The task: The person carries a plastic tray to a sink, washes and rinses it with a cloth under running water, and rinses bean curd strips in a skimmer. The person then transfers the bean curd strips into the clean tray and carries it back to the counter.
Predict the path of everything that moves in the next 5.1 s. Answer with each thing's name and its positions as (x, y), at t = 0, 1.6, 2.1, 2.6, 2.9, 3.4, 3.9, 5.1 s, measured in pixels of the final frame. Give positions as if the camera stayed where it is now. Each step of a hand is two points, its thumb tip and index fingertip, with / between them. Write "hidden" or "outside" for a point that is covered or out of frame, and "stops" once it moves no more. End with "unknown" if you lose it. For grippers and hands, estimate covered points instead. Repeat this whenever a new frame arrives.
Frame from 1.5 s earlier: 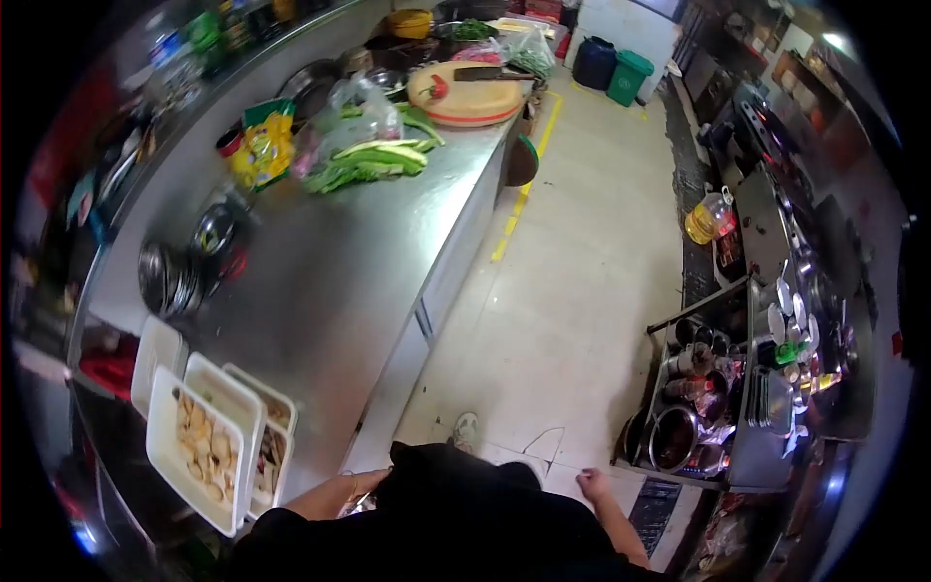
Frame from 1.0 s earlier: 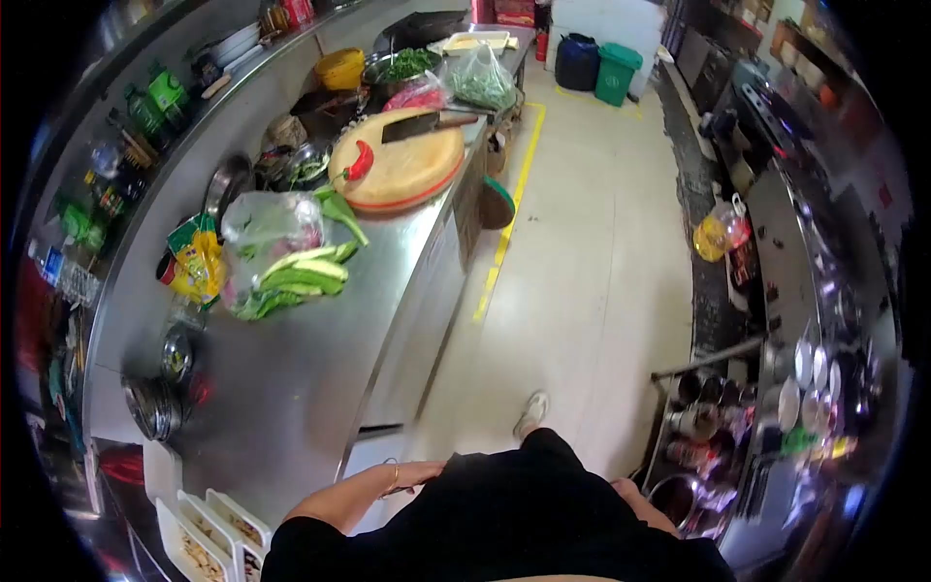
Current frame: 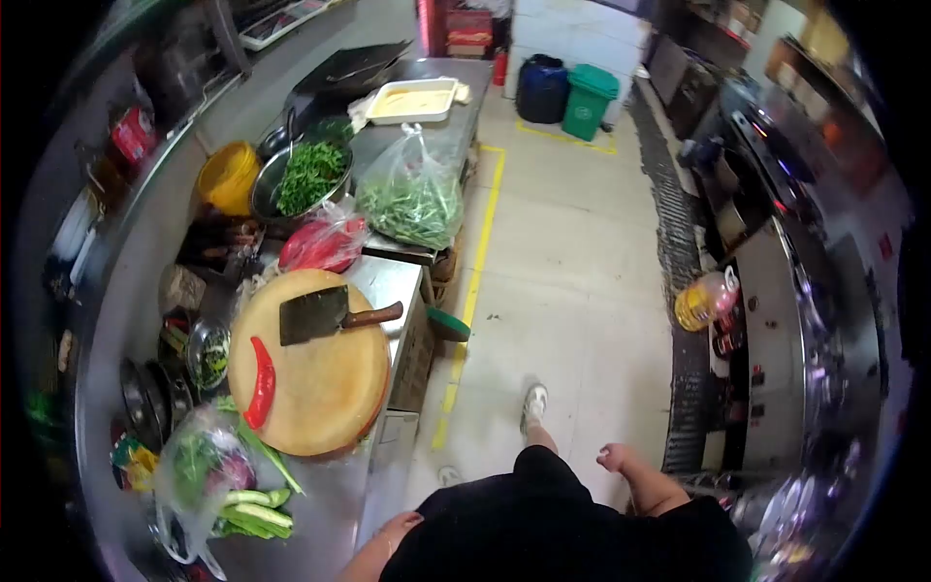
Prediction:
white plastic tray: (412, 100) (412, 100) (302, 213) outside outside outside hidden hidden

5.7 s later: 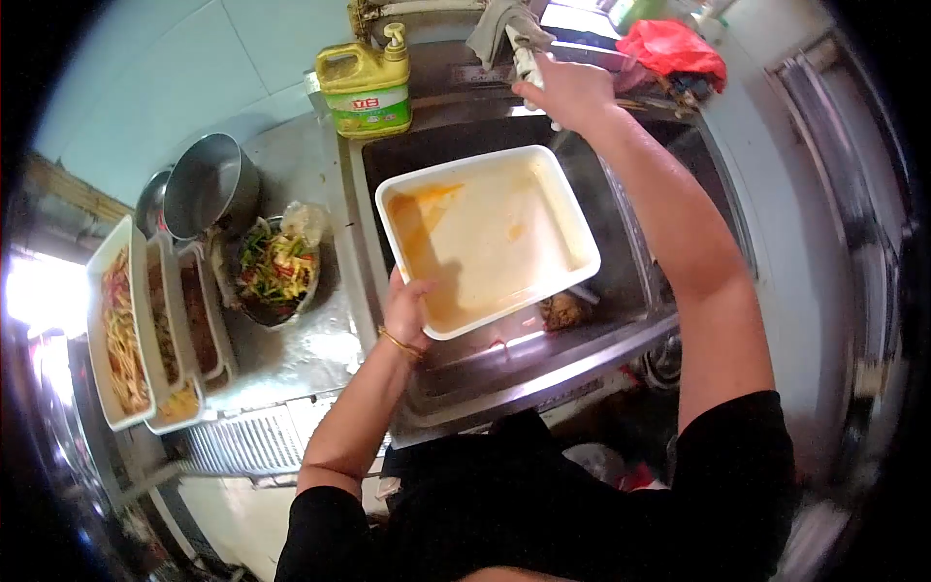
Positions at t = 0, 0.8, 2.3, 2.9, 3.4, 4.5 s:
white plastic tray: (487, 237) (555, 194) (529, 218) (500, 196) (504, 200) (465, 192)
yellow-brown dishcloth: (561, 310) (561, 310) (522, 219) (521, 204) (478, 211) (532, 233)
left hand: (432, 286)/(427, 252) (499, 216)/(507, 213) (492, 253)/(483, 241) (488, 223)/(453, 203) (492, 241)/(466, 230) (484, 243)/(489, 231)
right hand: (522, 90)/(548, 72) (564, 177)/(566, 161) (494, 217)/(498, 201) (528, 230)/(526, 218) (492, 239)/(484, 223) (536, 251)/(534, 246)

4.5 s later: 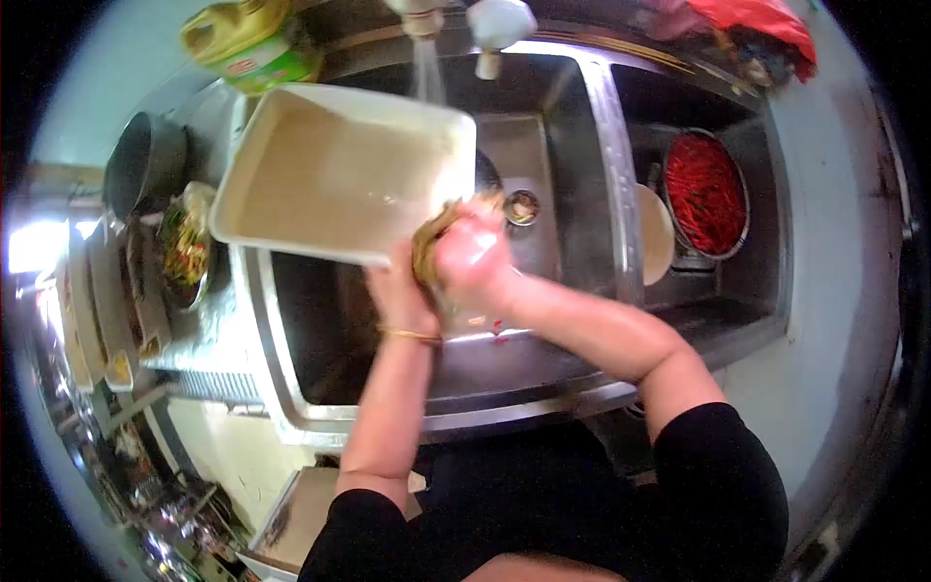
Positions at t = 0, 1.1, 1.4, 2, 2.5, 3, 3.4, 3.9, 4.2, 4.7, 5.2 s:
white plastic tray: (346, 175) (400, 211) (395, 237) (388, 183) (422, 207) (379, 185) (459, 186) (438, 154) (399, 185) (393, 254) (359, 235)
yellow-brown dishcloth: (444, 237) (459, 262) (510, 236) (491, 228) (474, 167) (523, 239) (440, 307) (471, 248) (493, 208) (530, 141) (409, 123)
left hand: (359, 251)/(384, 227) (371, 326)/(369, 293) (318, 285)/(339, 263) (357, 271)/(360, 243) (382, 281)/(362, 243) (386, 252)/(347, 231) (386, 236)/(391, 225) (311, 186)/(319, 158) (287, 260)/(258, 182) (288, 364)/(272, 298) (371, 344)/(302, 291)
right hand: (445, 264)/(441, 256) (478, 276)/(475, 275) (518, 254)/(509, 243) (497, 241)/(486, 226) (494, 193)/(505, 197) (533, 220)/(511, 218) (521, 266)/(529, 230) (527, 232)/(527, 212) (511, 211)/(504, 205) (539, 140)/(529, 142) (440, 160)/(417, 138)

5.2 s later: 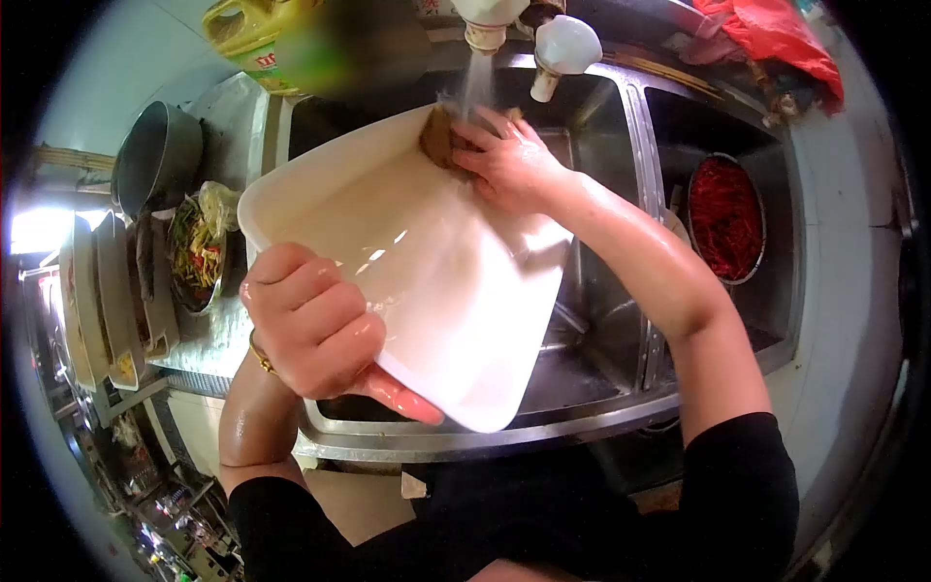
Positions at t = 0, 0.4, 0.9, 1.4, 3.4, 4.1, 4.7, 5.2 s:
white plastic tray: (412, 265) (384, 254) (415, 191) (436, 171) (431, 185) (434, 183) (480, 191) (467, 213)
yellow-brown dishcloth: (448, 137) (518, 227) (512, 168) (323, 224) (438, 262) (553, 167) (584, 278) (605, 278)
left hand: (420, 381)/(348, 323) (404, 334)/(338, 276) (329, 223)/(362, 223) (364, 227)/(368, 218) (341, 272)/(371, 241) (346, 257)/(376, 223) (389, 209)/(434, 194) (333, 156)/(386, 136)
right hand: (479, 178)/(456, 153) (545, 220)/(538, 223) (522, 209)/(505, 187) (324, 231)/(318, 204) (399, 323)/(381, 303) (537, 129)/(546, 112) (618, 238)/(607, 214) (587, 277)/(602, 233)

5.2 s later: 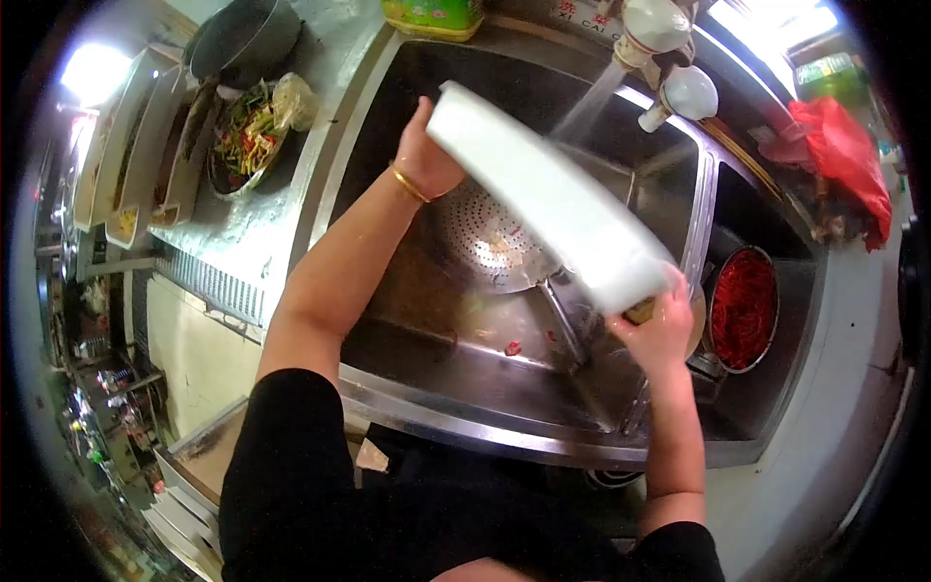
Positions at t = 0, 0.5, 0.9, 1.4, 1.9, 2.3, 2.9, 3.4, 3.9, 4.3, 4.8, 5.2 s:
white plastic tray: (553, 196) (563, 212) (482, 178) (421, 233) (481, 539) (209, 491) outside outside hidden hidden hidden hidden
yellow-brown dishcloth: (640, 308) (690, 277) (622, 404) (624, 418) hidden hidden hidden hidden hidden (632, 407) stops
left hand: (430, 99)/(485, 104) (460, 211)/(485, 197) (382, 217)/(402, 205) (353, 293)/(311, 222) (415, 515)/(409, 500) (216, 506)/(201, 476) outside (254, 556)/(235, 563) (314, 344)/(294, 305) (330, 319)/(314, 276) (329, 325)/(313, 279) (327, 330)/(312, 286)
right hand: (620, 305)/(648, 269) (699, 298)/(719, 268) (606, 455)/(618, 418) (626, 454)/(649, 427) (555, 392)/(592, 333) (298, 402)/(287, 361) (277, 572)/(266, 556) (239, 464)/(231, 454) (525, 258)/(528, 243) (489, 253)/(490, 225) (513, 313)/(512, 294) (327, 231)/(350, 224)

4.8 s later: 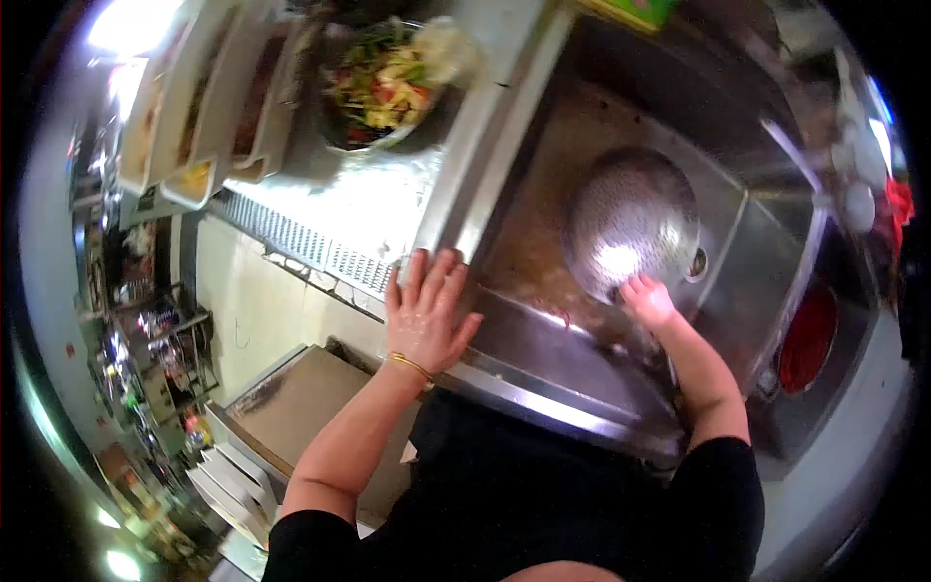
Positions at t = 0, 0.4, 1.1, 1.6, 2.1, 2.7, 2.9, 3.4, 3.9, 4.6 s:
white plastic tray with orange sauce: (153, 99) (153, 99) (158, 97) (126, 125) (646, 270) (674, 213) (682, 218) (663, 205) (642, 185) (651, 165)
bean curd strips with chili: hidden (147, 106) (129, 116) (84, 161) (666, 327) (683, 225) (687, 220) (671, 204) (676, 212) (715, 266)
perforated metal skimmer: (633, 226) (633, 226) (633, 226) (633, 226) hidden hidden hidden hidden (615, 256) (640, 231)
white tap handle: (862, 157) (862, 157) (862, 157) (862, 157) (857, 137) (858, 148) stops
left hand: (470, 317)/(458, 267) (475, 327)/(460, 277) (137, 161)/(156, 156) (107, 243)/(119, 212) (492, 330)/(517, 286) (601, 228)/(607, 198) (608, 225)/(615, 196) (587, 208)/(596, 180) (571, 205)/(574, 166) (573, 264)/(548, 189)
right hand: (624, 309)/(627, 291) (503, 226)/(534, 224) (591, 293)/(603, 252) (737, 225)/(743, 222) (842, 141)/(863, 142) (752, 257)/(775, 221) (669, 223)/(689, 183) (642, 234)/(647, 186) (635, 330)/(652, 321) (669, 213)/(687, 189)

